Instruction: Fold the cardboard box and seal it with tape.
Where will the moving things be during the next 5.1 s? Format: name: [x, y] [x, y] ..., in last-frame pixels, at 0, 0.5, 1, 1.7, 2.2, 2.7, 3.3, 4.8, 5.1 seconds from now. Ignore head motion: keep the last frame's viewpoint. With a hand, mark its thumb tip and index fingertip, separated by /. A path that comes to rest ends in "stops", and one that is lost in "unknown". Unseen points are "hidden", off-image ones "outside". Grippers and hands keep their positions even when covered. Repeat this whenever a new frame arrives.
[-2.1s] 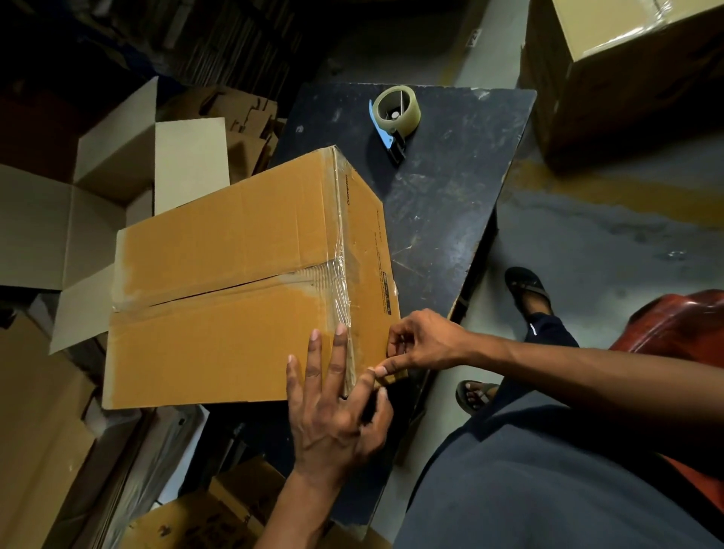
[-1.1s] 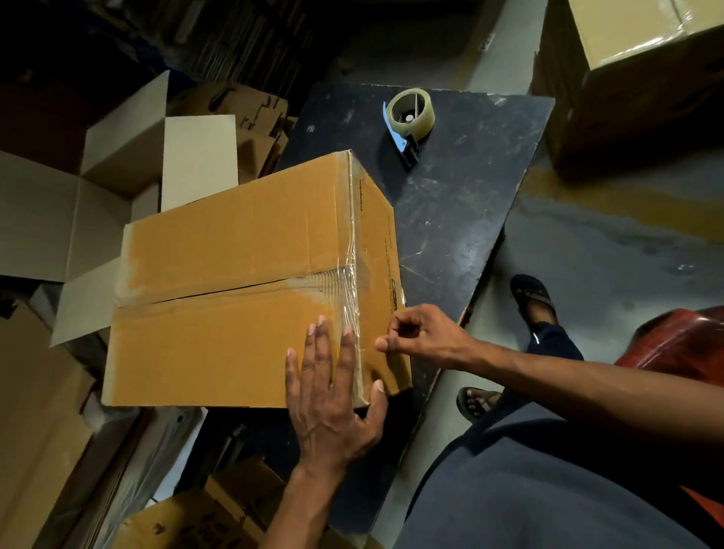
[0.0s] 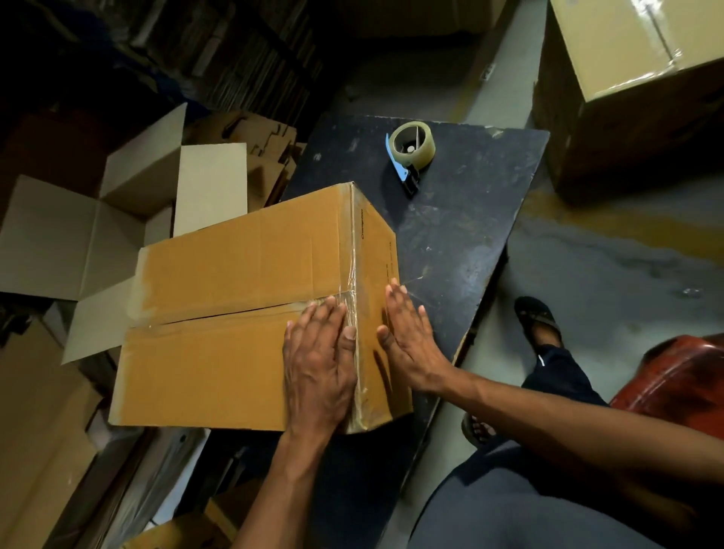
orange-brown cardboard box: [266, 317] [265, 316] [257, 319] [283, 326] [241, 465] [225, 460] [258, 456] [259, 364] [258, 351]
blue tape dispenser with tape roll: [409, 153] [409, 153] [409, 153] [409, 153] [409, 153] [409, 153] hidden [411, 154] [424, 159]
left hand: [347, 329]/[334, 297] [386, 313]/[344, 267] [365, 283]/[337, 239] [222, 368]/[196, 399] [208, 348]/[171, 363] [279, 395]/[265, 394] [277, 502]/outside [356, 248]/[298, 267] [364, 218]/[346, 226]
right hand: [381, 326]/[391, 285] [364, 281]/[370, 241] [347, 224]/[359, 186] [269, 241]/[280, 223] [215, 307]/[231, 285] [248, 295]/[274, 271] [216, 317]/[220, 293] [398, 143]/[387, 164] [412, 152]/[402, 152]

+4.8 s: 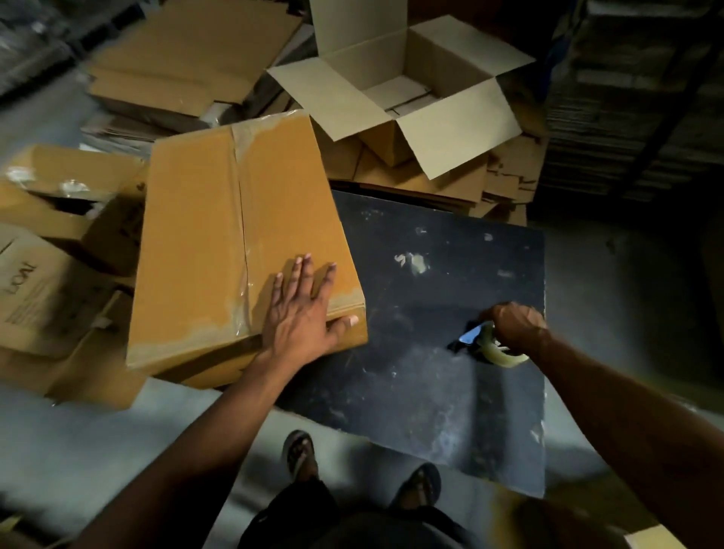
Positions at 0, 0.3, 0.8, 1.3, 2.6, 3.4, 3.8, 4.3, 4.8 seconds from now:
orange-brown cardboard box: [243, 249] [238, 252] [224, 251] [224, 251] [204, 265] [181, 284] [171, 290] [196, 264] [205, 262]
blue tape dispenser with tape roll: [493, 343] [481, 361] [375, 362] [161, 351] [178, 345] [184, 341] [184, 345] [199, 341] [271, 307]
left hand: [352, 315]/[328, 263] [366, 323]/[362, 305] [322, 335]/[348, 353] [133, 354]/[144, 352] [144, 369]/[150, 373] [146, 368]/[152, 393] [78, 360]/[93, 364] [163, 367]/[162, 341] [158, 368]/[169, 343]
right hand: [498, 329]/[476, 320] [484, 348]/[481, 337] [388, 383]/[377, 339] [183, 374]/[165, 320] [189, 358]/[189, 321] [199, 346]/[190, 312] [198, 341]/[192, 312] [216, 349]/[208, 316] [292, 318]/[256, 268]

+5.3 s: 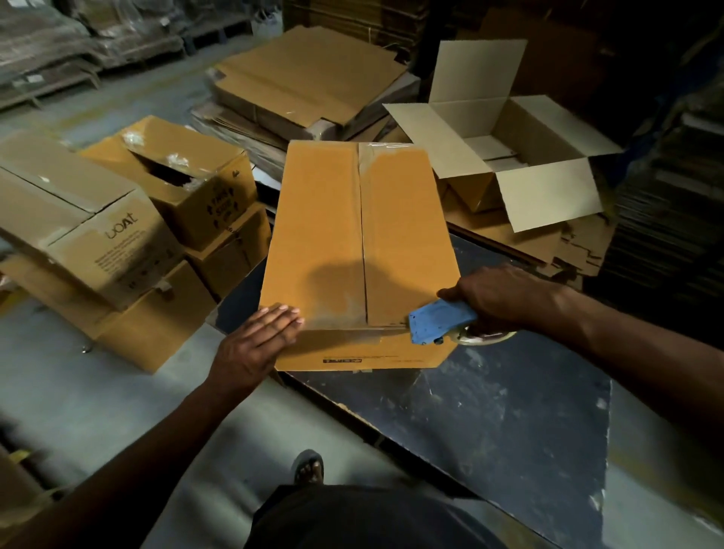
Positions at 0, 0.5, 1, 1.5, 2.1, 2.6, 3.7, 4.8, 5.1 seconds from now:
orange-brown cardboard box: [362, 258] [366, 258] [372, 258] [386, 259] [415, 259] [446, 263] [436, 271] [387, 276] [389, 272]
blue tape dispenser with tape roll: [452, 323] [447, 324] [452, 326] [538, 324] [527, 348] [489, 355] [516, 386] [523, 385] [523, 385]
left hand: [282, 335]/[297, 315] [390, 380]/[365, 326] [423, 372]/[403, 320] [423, 375]/[408, 330] [435, 366]/[414, 323] [486, 357]/[469, 329] [496, 321]/[472, 325] [487, 315]/[464, 319] [488, 315]/[462, 319]
right hand: [450, 331]/[431, 293] [456, 336]/[447, 307] [462, 332]/[424, 310] [567, 330]/[511, 303] [565, 351]/[517, 329] [505, 352]/[493, 340] [538, 370]/[527, 355] [425, 359]/[479, 355] [402, 352]/[454, 340]

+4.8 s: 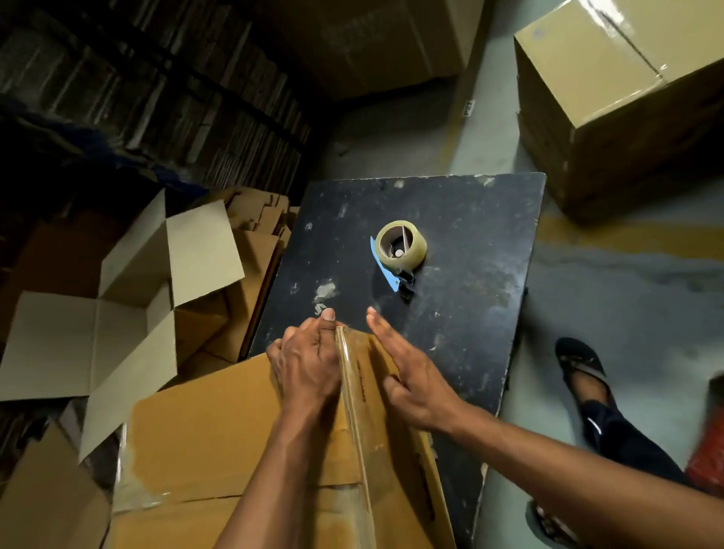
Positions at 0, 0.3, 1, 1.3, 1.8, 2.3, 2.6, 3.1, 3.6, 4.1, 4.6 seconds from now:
orange-brown cardboard box: [288, 458] [282, 459] [282, 462] [281, 464] [282, 467] [275, 474] [267, 497] [261, 527] [262, 531] stops
left hand: [322, 312]/[336, 331] [322, 312]/[336, 335] [319, 310]/[335, 330] [318, 311]/[337, 326] [313, 305]/[331, 337] [302, 298]/[325, 314] [316, 356]/[312, 338] outside outside outside outside
right hand: [392, 378]/[373, 312] [391, 410]/[361, 346] [345, 332]/[341, 327] [366, 341]/[360, 329] [372, 370]/[362, 312] [366, 386]/[348, 284] [358, 415]/[346, 304] [394, 498]/[367, 375] outside/[354, 455] outside/[345, 505] outside/[348, 536]

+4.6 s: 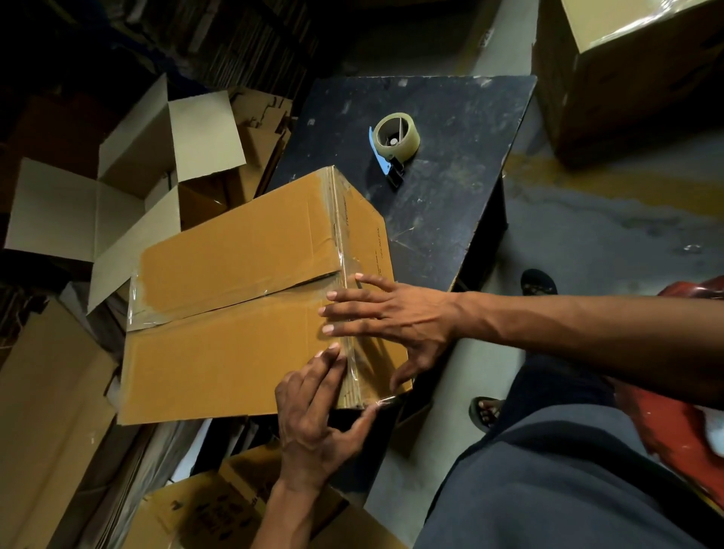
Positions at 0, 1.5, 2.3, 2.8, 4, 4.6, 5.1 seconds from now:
orange-brown cardboard box: [262, 303] [262, 300] [264, 302] [260, 304] [248, 321] [230, 321] [238, 304]
left hand: [372, 399]/[336, 356] [374, 403]/[338, 348] [371, 387]/[340, 352] [363, 379]/[343, 353] [353, 358]/[344, 347] [212, 369]/[211, 368] [182, 375]/[184, 404]
right hand: [385, 379]/[327, 313] [375, 394]/[327, 316] [358, 362]/[327, 324] [360, 361]/[328, 331] [351, 341]/[331, 333] [229, 286]/[245, 289] [198, 244]/[205, 228]

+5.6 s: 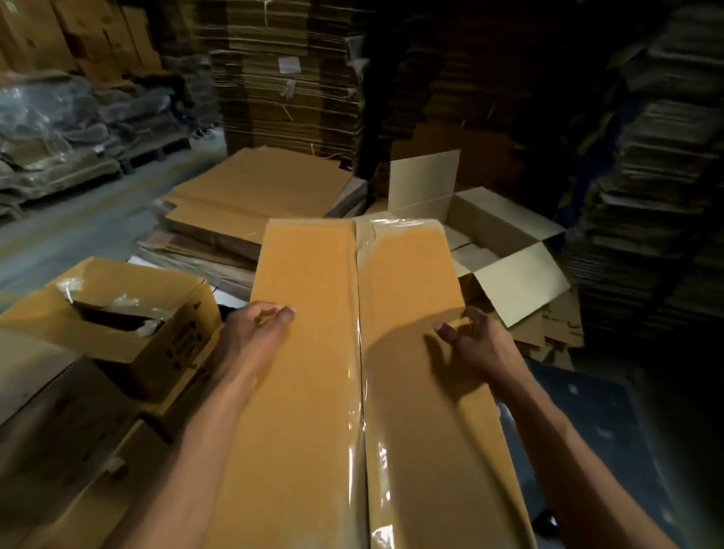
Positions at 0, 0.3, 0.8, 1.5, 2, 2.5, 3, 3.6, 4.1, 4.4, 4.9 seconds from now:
orange-brown cardboard box: [362, 385] [409, 332] outside outside hidden hidden hidden hidden hidden hidden hidden
left hand: [293, 306]/[286, 310] [343, 228]/[335, 239] outside outside unknown
right hand: [437, 321]/[450, 316] [560, 291]/[582, 268] outside unknown

